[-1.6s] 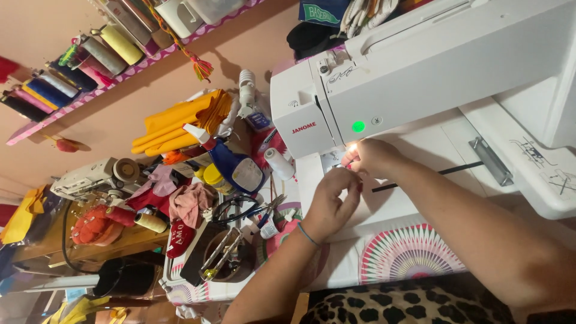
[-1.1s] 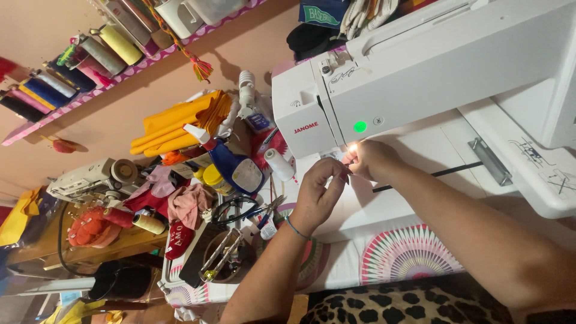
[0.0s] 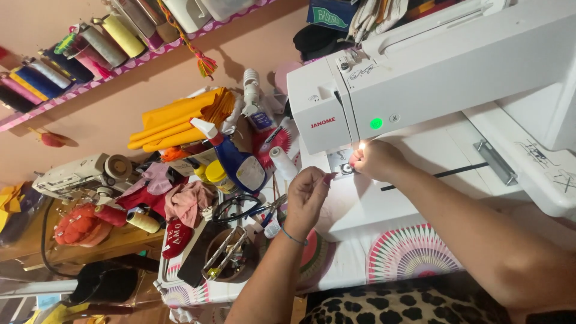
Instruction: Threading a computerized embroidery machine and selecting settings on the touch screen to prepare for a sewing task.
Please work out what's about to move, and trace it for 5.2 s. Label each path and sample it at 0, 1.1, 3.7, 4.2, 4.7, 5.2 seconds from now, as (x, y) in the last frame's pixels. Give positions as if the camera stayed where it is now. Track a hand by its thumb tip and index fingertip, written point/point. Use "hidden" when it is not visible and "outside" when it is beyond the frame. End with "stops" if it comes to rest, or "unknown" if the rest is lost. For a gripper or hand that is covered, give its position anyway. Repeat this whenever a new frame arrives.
left hand: (327, 177)/(323, 193) (281, 276)/(278, 273) (83, 228)/(78, 225) (92, 218)/(91, 216) (81, 211)/(83, 209) (242, 262)/(246, 256)

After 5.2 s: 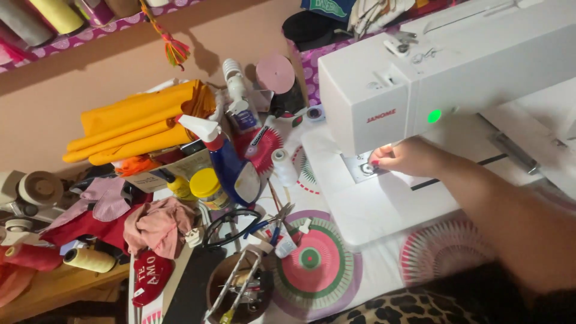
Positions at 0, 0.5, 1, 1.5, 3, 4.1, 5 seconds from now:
small bobbin with white thread: (367, 168) (367, 168) (367, 168) (367, 168) (367, 168) (379, 169) (428, 270)
thin sewing pin: hidden (381, 190) (369, 171) (370, 171) (378, 167) hidden hidden
left hand: (266, 309)/(270, 300) (376, 192)/(380, 190) (368, 168)/(370, 170) (370, 169)/(371, 171) (370, 174)/(372, 181) (399, 207)/(392, 215) (399, 203)/(402, 212)
right hand: (380, 162)/(377, 171) (382, 161)/(381, 168) (387, 165)/(390, 172) (388, 165)/(390, 171) (390, 163)/(396, 174) (394, 177)/(389, 168) (432, 256)/(421, 263)

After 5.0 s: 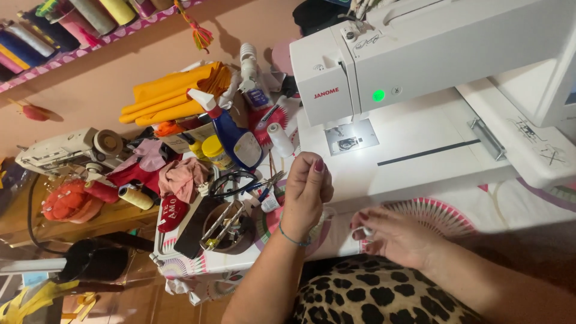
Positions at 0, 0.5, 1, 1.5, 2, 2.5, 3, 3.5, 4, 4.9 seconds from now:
small bobbin with white thread: (365, 232) (368, 239) (372, 246) (375, 253) (377, 249) (375, 249) (372, 255) (380, 253) (372, 247) (376, 251)
loose length of white thread: hidden hidden hidden hidden hidden hidden (335, 272) (293, 284) (310, 293) (328, 267)
left hand: (317, 164)/(322, 172) (245, 139)/(246, 135) (73, 193)/(87, 183) (337, 259)/(336, 268) (283, 273)/(284, 284) outside (253, 277)/(259, 280) (271, 277)/(270, 285) outside (310, 277)/(303, 288)
right hand: (364, 219)/(357, 224) (362, 261)/(378, 277) (374, 260)/(386, 274) (361, 235)/(366, 263) (364, 236)/(375, 248) (360, 236)/(369, 248) (356, 243)/(365, 254) (364, 240)/(373, 251) (355, 240)/(360, 249) (358, 243)/(370, 253)

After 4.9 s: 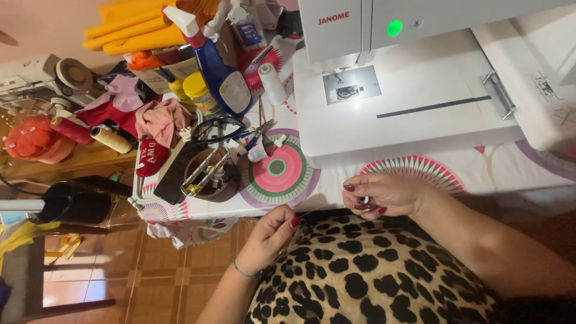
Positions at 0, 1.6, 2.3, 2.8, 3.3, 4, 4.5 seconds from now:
small bobbin with white thread: (365, 201) hidden hidden hidden (236, 233) hidden hidden
loose length of white thread: (315, 213) hidden hidden (129, 257) (192, 225) (186, 257) (135, 181)

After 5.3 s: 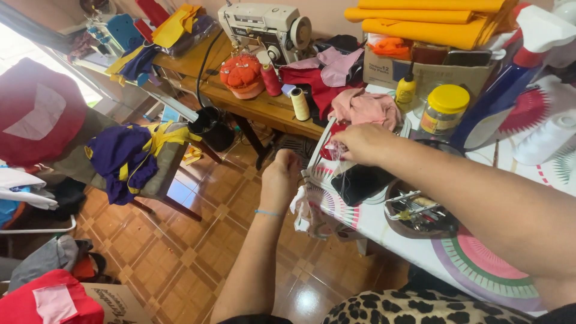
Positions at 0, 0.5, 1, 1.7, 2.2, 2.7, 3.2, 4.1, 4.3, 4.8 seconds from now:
left hand: (300, 164)/(298, 160) (330, 143)/(326, 141) (357, 149)/(344, 131) outside outside outside outside outside stops
right hand: (345, 159)/(338, 146) (411, 141)/(401, 134) (560, 271)/(547, 255) outside outside outside outside outside outside outside

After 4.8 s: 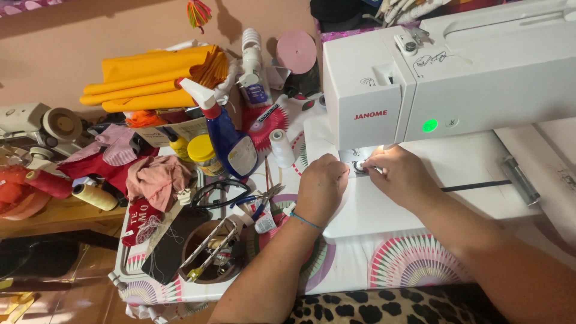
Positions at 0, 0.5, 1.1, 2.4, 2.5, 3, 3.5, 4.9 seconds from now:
left hand: (342, 170)/(344, 172) (343, 168)/(343, 174) (380, 193)/(385, 197) (365, 202)/(362, 203) (350, 187)/(348, 190) (355, 178)/(349, 176) (355, 180)/(355, 180) (408, 229)/(403, 223)
right hand: (371, 170)/(367, 167) (378, 169)/(371, 163) (385, 171)/(378, 166) (380, 174)/(376, 175) (383, 175)/(376, 173) (386, 176)/(373, 172) (387, 178)/(377, 176) (388, 176)/(376, 176)

